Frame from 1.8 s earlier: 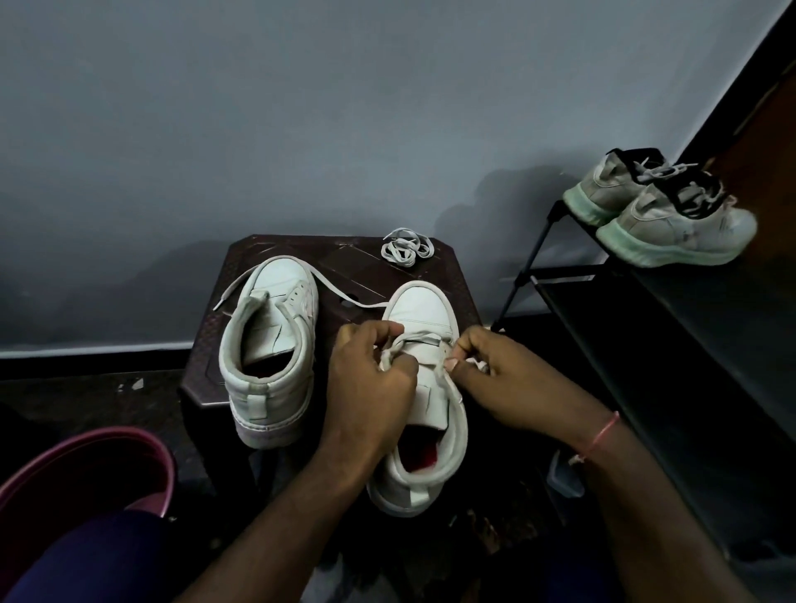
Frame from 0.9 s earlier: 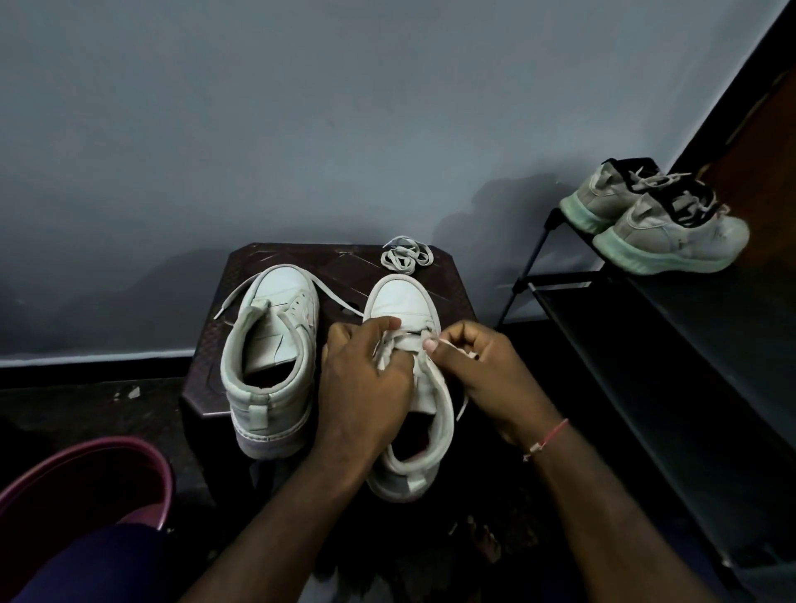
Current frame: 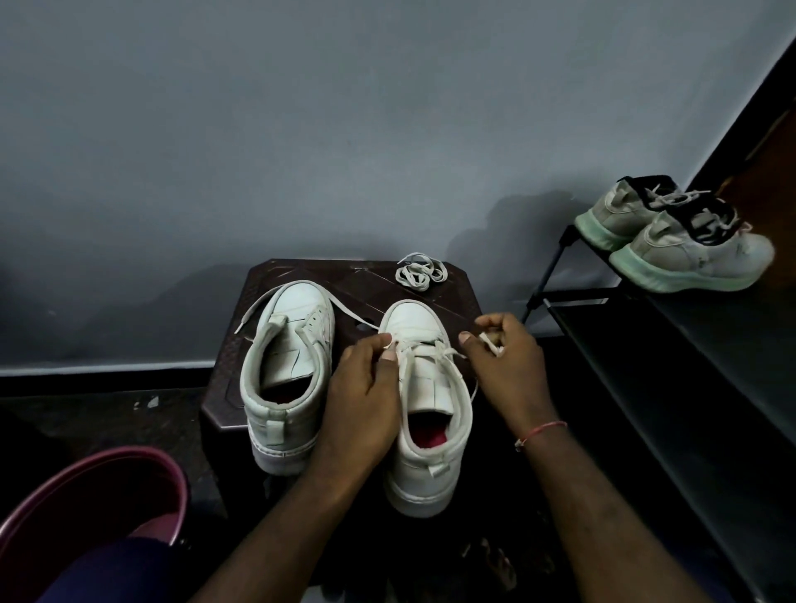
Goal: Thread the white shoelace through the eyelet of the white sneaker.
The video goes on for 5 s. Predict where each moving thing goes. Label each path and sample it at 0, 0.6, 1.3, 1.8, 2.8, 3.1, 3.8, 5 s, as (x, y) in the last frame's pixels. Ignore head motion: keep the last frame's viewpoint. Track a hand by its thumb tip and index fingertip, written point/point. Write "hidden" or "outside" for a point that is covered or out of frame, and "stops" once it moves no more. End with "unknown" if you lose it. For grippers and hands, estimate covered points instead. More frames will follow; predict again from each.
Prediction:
white shoelace: (430, 352) (408, 296) (434, 235) (413, 237) (415, 341) (410, 310) (415, 324) (371, 313)
left hand: (391, 349)/(394, 333) (420, 262)/(429, 235) (356, 229)/(371, 207) (357, 216)/(368, 225) (419, 382)/(412, 384) (421, 354)/(411, 342) (424, 374)/(423, 363) (409, 349)/(406, 338)
right hand: (463, 333)/(472, 326) (386, 331)/(397, 308) (505, 242)/(488, 257) (464, 264)/(464, 270) (435, 324)/(437, 332) (444, 331)/(453, 331) (439, 342)/(446, 341) (434, 339)/(432, 367)

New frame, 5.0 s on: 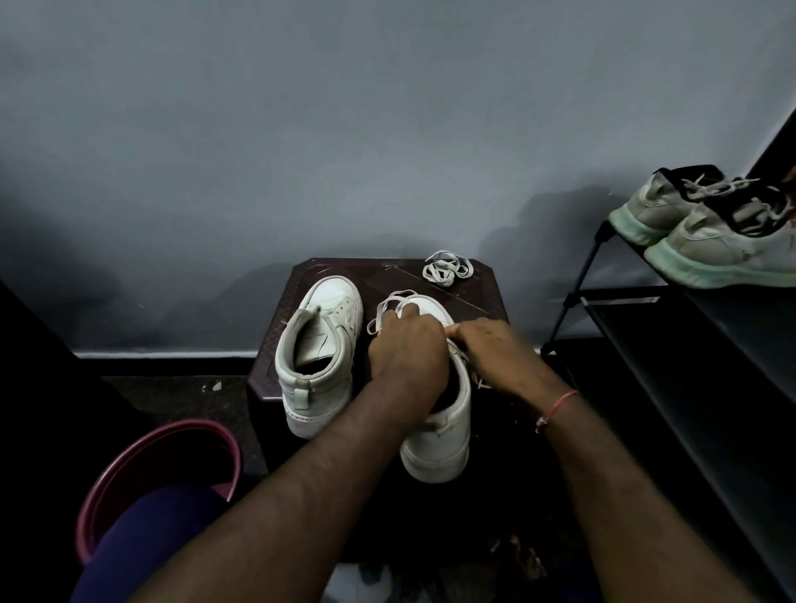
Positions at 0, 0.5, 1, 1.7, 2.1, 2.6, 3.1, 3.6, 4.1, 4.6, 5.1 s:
white high-top sneaker: (434, 388) (438, 386) (435, 384) (435, 378) (427, 372) (432, 379) (436, 374) (436, 371) (436, 376) stops
white shoelace: (391, 303) (402, 295) (378, 323) (420, 327) (399, 311) (436, 315) (462, 327) (450, 303) (398, 310) (456, 312) (479, 271)
left hand: (423, 337)/(423, 327) (426, 329)/(421, 319) (434, 317)/(430, 317) (432, 343)/(431, 325) (418, 340)/(411, 352) (445, 331)/(441, 322) (441, 315)/(453, 317) (457, 317)/(463, 325) (453, 337)/(464, 329) (451, 326)/(460, 314) (465, 344)/(456, 343)
right hand: (445, 327)/(446, 355) (452, 349)/(445, 362) (456, 340)/(436, 333) (442, 329)/(429, 323) (424, 306)/(413, 327) (439, 320)/(436, 330) (482, 291)/(476, 296) (443, 294)/(427, 300) (452, 305)/(462, 333) (465, 277)/(468, 293) (529, 204)/(516, 251)

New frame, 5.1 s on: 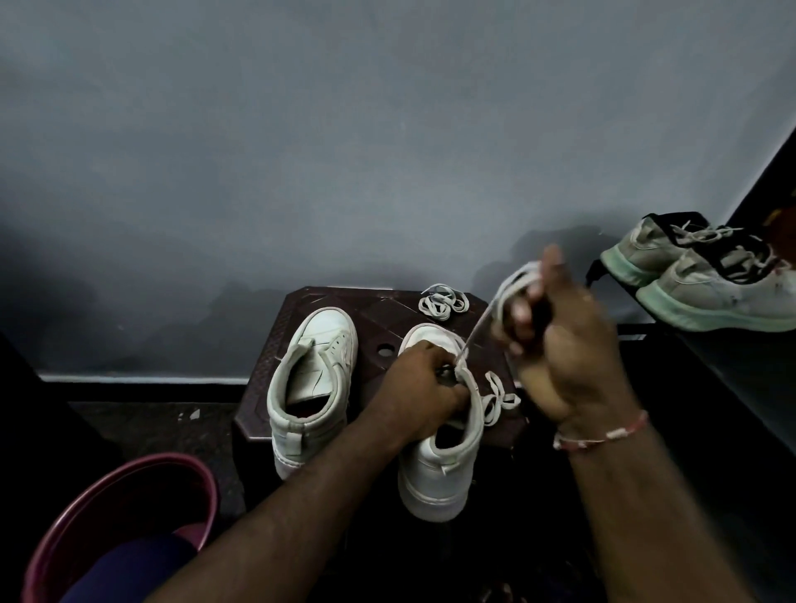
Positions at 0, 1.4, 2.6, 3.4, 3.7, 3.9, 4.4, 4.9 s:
white shoelace: (488, 316) (484, 326) (440, 344) (457, 365) (451, 363) (444, 363) (451, 367) (427, 348)
left hand: (467, 385)/(457, 384) (470, 397)/(444, 333) (468, 406)/(447, 340) (432, 387)/(432, 358) (419, 372)/(423, 380) (399, 366)/(413, 373) (415, 362)/(407, 373) (418, 357)/(413, 359)
right hand: (538, 251)/(527, 298) (518, 255)/(524, 308) (458, 277)/(458, 330) (465, 337)/(476, 322) (476, 326)/(475, 316) (458, 309)/(467, 308) (485, 306)/(471, 295) (432, 340)/(425, 333)

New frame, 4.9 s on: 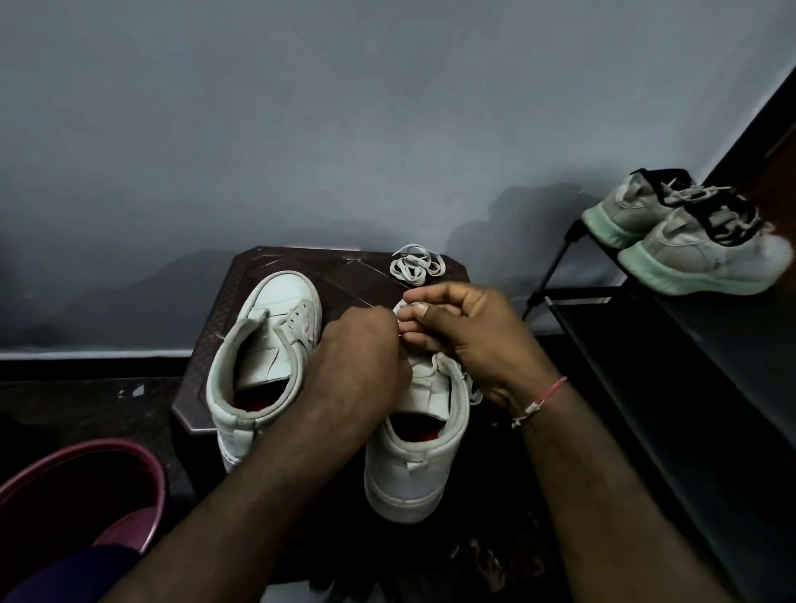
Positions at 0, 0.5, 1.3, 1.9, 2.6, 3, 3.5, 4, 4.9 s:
white high-top sneaker: (417, 410) (415, 407) (420, 408) (425, 407) (425, 405) (424, 406) (430, 407) (433, 409) (426, 402)
white shoelace: (405, 318) (415, 344) (404, 349) (404, 339) (385, 328) (417, 341) (389, 317) (413, 344) (393, 322)
left hand: (395, 330)/(388, 331) (386, 331)/(392, 344) (382, 335)/(378, 303) (372, 318)/(402, 336) (353, 293)/(371, 306) (386, 352)/(381, 335) (375, 261)/(395, 273) (396, 336)/(387, 350) (368, 291)/(382, 310)
right hand: (412, 309)/(403, 301) (426, 291)/(427, 311) (398, 343)/(401, 340) (401, 356)/(414, 332) (406, 368)/(390, 338) (408, 361)/(394, 331) (410, 368)/(394, 342) (399, 372)/(405, 304) (417, 354)/(412, 317)

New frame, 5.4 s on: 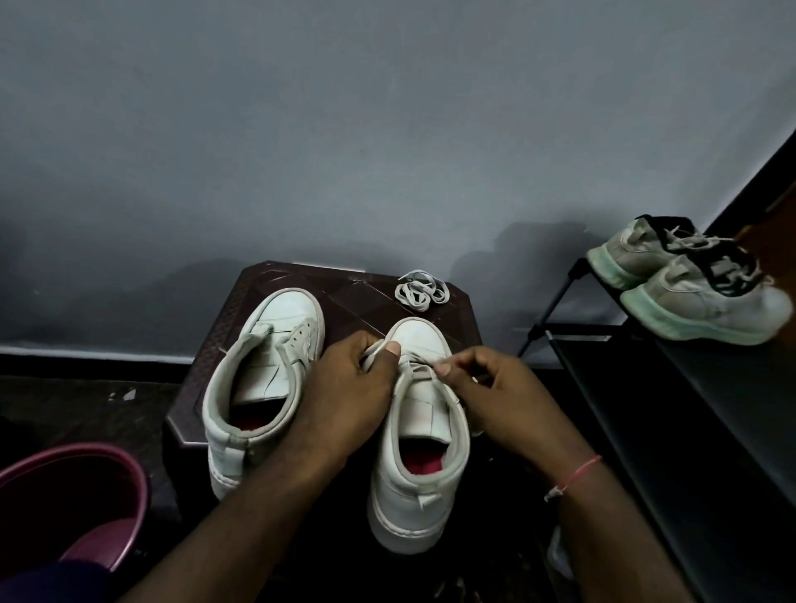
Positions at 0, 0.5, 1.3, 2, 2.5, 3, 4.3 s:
white shoelace: (413, 363) (423, 367) (413, 378) (401, 376) (407, 367) (415, 367) (410, 299)
left hand: (394, 337)/(390, 363) (402, 352)/(392, 384) (418, 408)/(413, 424) (413, 380)/(406, 382) (377, 354)/(376, 375) (399, 362)/(404, 364) (405, 307)/(398, 263)
right hand: (433, 357)/(439, 378) (461, 370)/(458, 384) (468, 363)/(472, 379) (442, 372)/(439, 374) (446, 369)/(447, 377) (441, 371)/(442, 376) (440, 305)/(433, 296)

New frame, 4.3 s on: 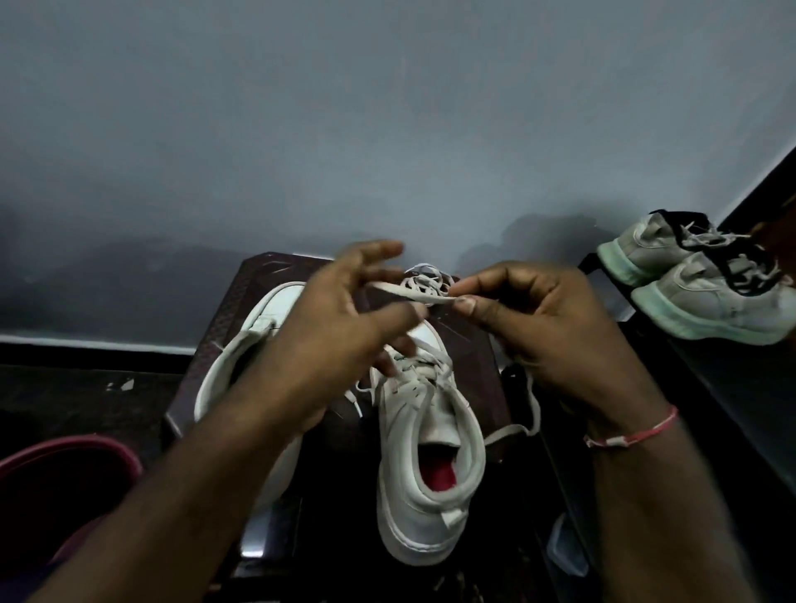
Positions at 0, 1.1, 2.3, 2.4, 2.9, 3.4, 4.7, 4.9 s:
white shoelace: (423, 297) (366, 287) (380, 352) (380, 353) (394, 356) (403, 370) (427, 362) (439, 369)
left hand: (418, 306)/(410, 258) (420, 278)/(423, 336) (402, 372)/(401, 362) (401, 372)/(401, 361) (412, 378)/(404, 366) (443, 377)/(420, 394) (434, 358)/(451, 351) (446, 365)/(461, 374)
right hand: (454, 304)/(448, 294) (407, 302)/(426, 307) (425, 391)/(411, 392) (425, 391)/(415, 387) (416, 394)/(414, 397) (425, 393)/(419, 392) (448, 361)/(444, 347) (448, 410)/(462, 390)

